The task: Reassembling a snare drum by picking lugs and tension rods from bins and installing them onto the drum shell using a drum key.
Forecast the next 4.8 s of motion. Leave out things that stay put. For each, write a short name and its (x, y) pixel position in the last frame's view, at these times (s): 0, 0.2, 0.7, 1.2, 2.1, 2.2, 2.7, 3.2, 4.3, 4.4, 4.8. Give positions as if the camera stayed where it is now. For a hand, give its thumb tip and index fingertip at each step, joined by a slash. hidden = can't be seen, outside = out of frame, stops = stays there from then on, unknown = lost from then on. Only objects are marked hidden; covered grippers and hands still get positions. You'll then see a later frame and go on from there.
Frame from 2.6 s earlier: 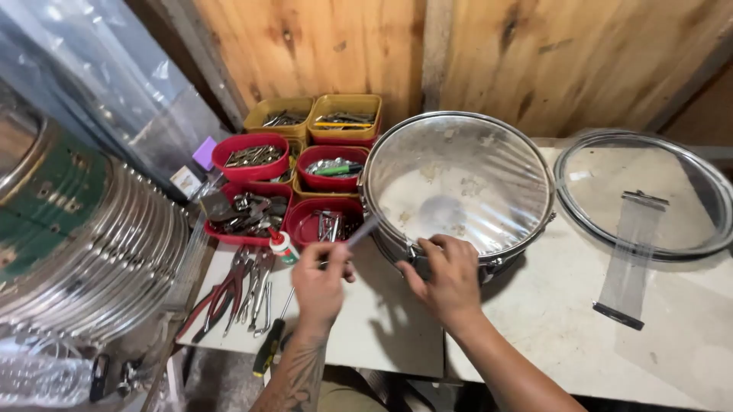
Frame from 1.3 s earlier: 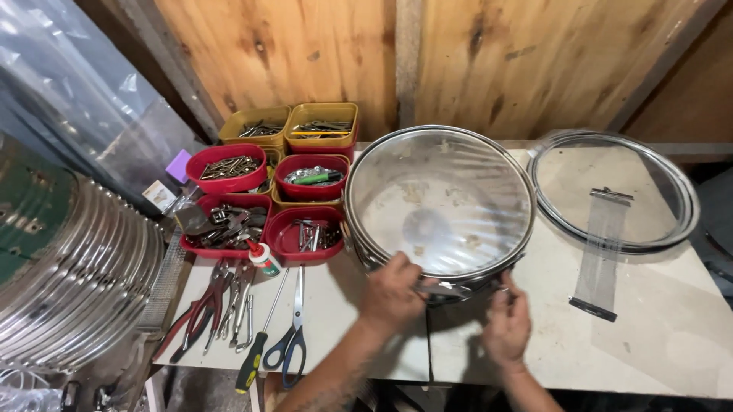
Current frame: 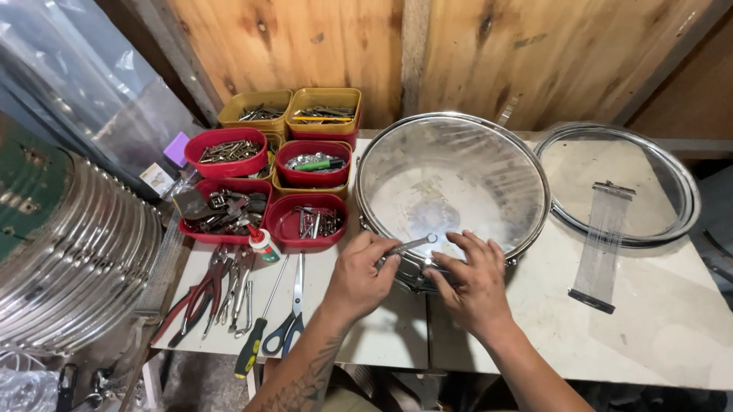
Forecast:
small silver wrench: (404, 246) (413, 250) (428, 246) (435, 245) (423, 239) (419, 241) (417, 274) hidden (428, 237) (389, 228) (444, 291)
left hand: (396, 256)/(401, 244) (400, 241)/(409, 236) (436, 228)/(431, 228) (431, 223)/(432, 227) (423, 227)/(417, 222) (413, 232)/(408, 223) (410, 326)/(423, 299) (488, 227)/(497, 223) (429, 203)/(434, 186) (395, 213)/(394, 195) (463, 326)/(470, 310)
right hand: (426, 272)/(434, 257) (447, 274)/(461, 253) (450, 275)/(464, 252) (458, 274)/(465, 255) (451, 275)/(465, 257) (452, 276)/(466, 257) (458, 272)/(467, 260) (459, 273)/(469, 261) (453, 275)/(467, 259) stops

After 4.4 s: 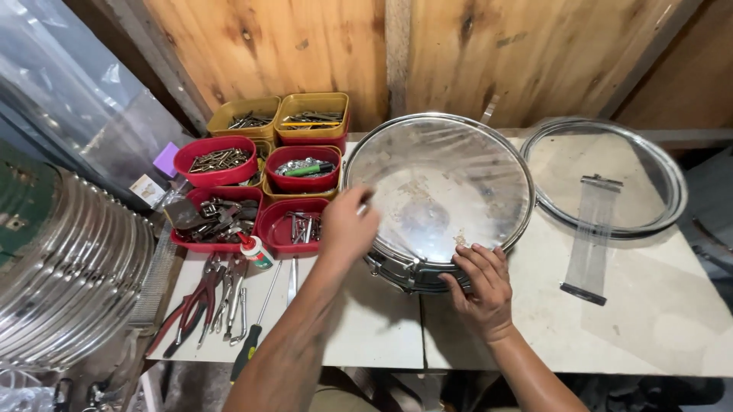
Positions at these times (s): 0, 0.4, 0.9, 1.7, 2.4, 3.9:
small silver wrench: (376, 229) (430, 289) (378, 233) (408, 235) (325, 195) (342, 277)
left hand: (381, 214)/(380, 196) (449, 323)/(456, 307) (382, 223)/(379, 206) (413, 191)/(406, 196) (335, 186)/(343, 185) (352, 270)/(352, 256)
right hand: (440, 274)/(454, 256) (439, 275)/(453, 257) (439, 274)/(454, 255) (439, 274)/(453, 255) (403, 265)/(412, 259) (391, 261)/(395, 253)

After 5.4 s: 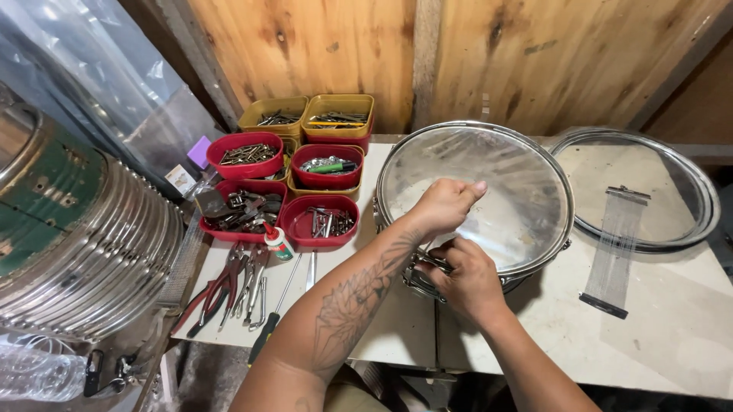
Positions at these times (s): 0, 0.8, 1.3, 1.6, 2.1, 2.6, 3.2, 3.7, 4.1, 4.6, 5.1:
small silver wrench: (433, 238) (378, 240) (438, 266) (411, 227) (439, 283) (384, 236) (387, 271) (307, 274) (312, 290) (309, 288) (343, 260)
metal tension rod: (435, 262) hidden hidden hidden hidden hidden (422, 258) (420, 242) (423, 245) stops
left hand: (481, 185)/(474, 208) (356, 222)/(352, 223) (479, 295)/(483, 274) (406, 198)/(406, 181) (468, 309)/(467, 296) (369, 216)/(365, 207) (383, 288)/(392, 281) (323, 293)/(317, 276) (329, 309)/(321, 292) (324, 309)/(318, 294) (353, 277)/(351, 271)
right hand: (422, 266)/(432, 256) (424, 259)/(436, 264) (444, 292)/(443, 268) (444, 294)/(445, 271) (448, 297)/(444, 273) (440, 293)/(443, 275) (410, 258)/(421, 250) (411, 249)/(417, 242) (418, 252)/(423, 242) stops

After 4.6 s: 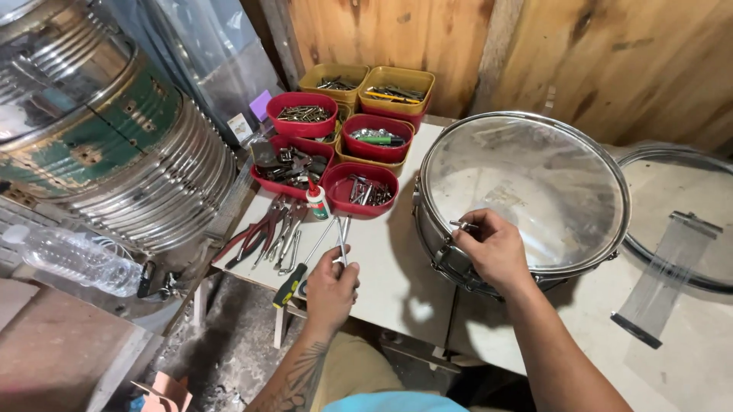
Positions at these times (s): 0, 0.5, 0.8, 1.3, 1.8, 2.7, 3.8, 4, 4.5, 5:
chrome snare drum: (521, 200) (521, 200) (518, 198) (506, 193) (523, 189) (521, 185) (528, 188) stops
small silver wrench: (342, 244) (379, 225) (434, 205) (442, 235) (438, 225) (429, 205) (469, 219) (461, 217) (441, 213) (449, 227)
metal tension rod: (463, 224) (464, 228) (467, 232) (538, 223) (494, 235) hidden hidden hidden hidden hidden
left hand: (353, 266)/(350, 252) (385, 243)/(384, 238) (419, 215)/(437, 194) (442, 247)/(449, 233) (442, 222)/(444, 210) (411, 204)/(424, 199) (483, 211)/(479, 210) (488, 216)/(483, 214) (419, 207)/(435, 200) (516, 283)/(530, 280)
right hand: (456, 234)/(462, 224) (455, 235)/(460, 227) (463, 236)/(468, 228) (534, 226)/(544, 218) (482, 238)/(486, 233) (453, 233)/(462, 232) (484, 258)/(497, 242) (483, 257)/(498, 243) (484, 254)/(499, 242) (503, 262)/(504, 245)

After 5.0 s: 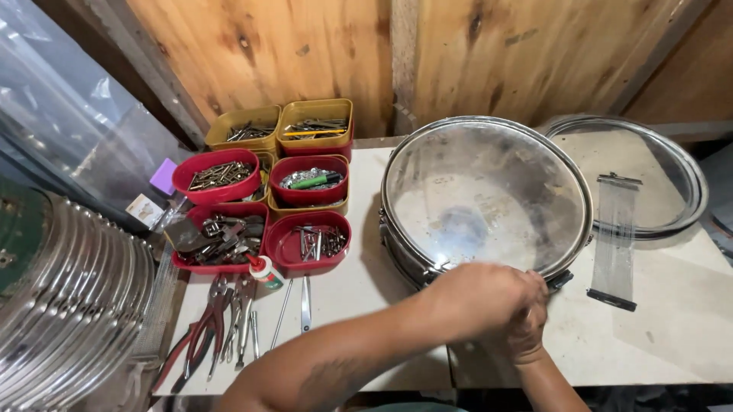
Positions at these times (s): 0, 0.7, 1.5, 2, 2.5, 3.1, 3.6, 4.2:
chrome snare drum: (487, 205) (487, 205) (487, 205) (487, 205) (487, 205) (479, 212) (478, 215) (457, 215)
small silver wrench: (421, 276) (448, 304) (449, 309) (397, 236) (407, 297) (397, 260) (428, 285) (502, 316)
metal tension rod: hidden hidden hidden hidden hidden hidden (494, 336) (570, 293)
left hand: (509, 315)/(520, 307) (470, 342)/(478, 328) (476, 347)/(478, 332) (398, 224)/(397, 213) (396, 321)/(402, 307) (391, 260)/(388, 253) (432, 271)/(412, 269) (496, 304)/(479, 294)
right hand: (487, 295)/(480, 275) (470, 291)/(482, 278) (470, 289)/(481, 276) (469, 291)/(483, 275) (427, 277)/(441, 261) (480, 311)/(486, 305) (484, 333)/(482, 332) (581, 282)/(569, 284)

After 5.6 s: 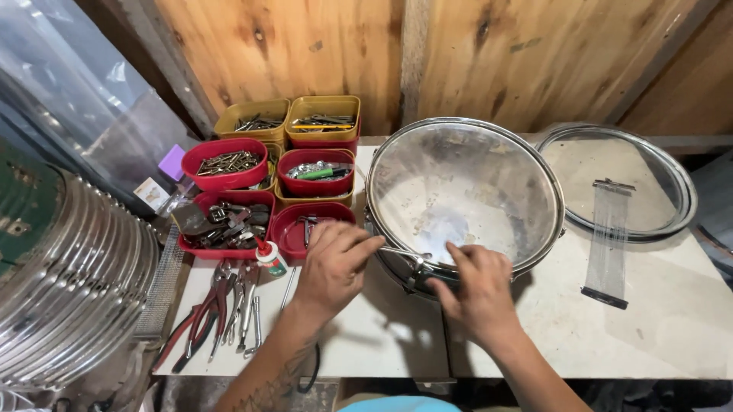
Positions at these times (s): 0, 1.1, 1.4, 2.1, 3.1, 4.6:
small silver wrench: (397, 252) (426, 243) (430, 246) (409, 266) (432, 304) (360, 325)
left hand: (365, 255)/(382, 238) (419, 216)/(424, 227) (434, 225)/(434, 225) (412, 287)/(404, 294) (455, 338)/(451, 332) (371, 291)/(361, 295)
right hand: (428, 284)/(448, 245) (454, 283)/(463, 264) (454, 281)/(462, 266) (454, 282)/(462, 267) (454, 283)/(463, 269) (429, 277)/(435, 263)

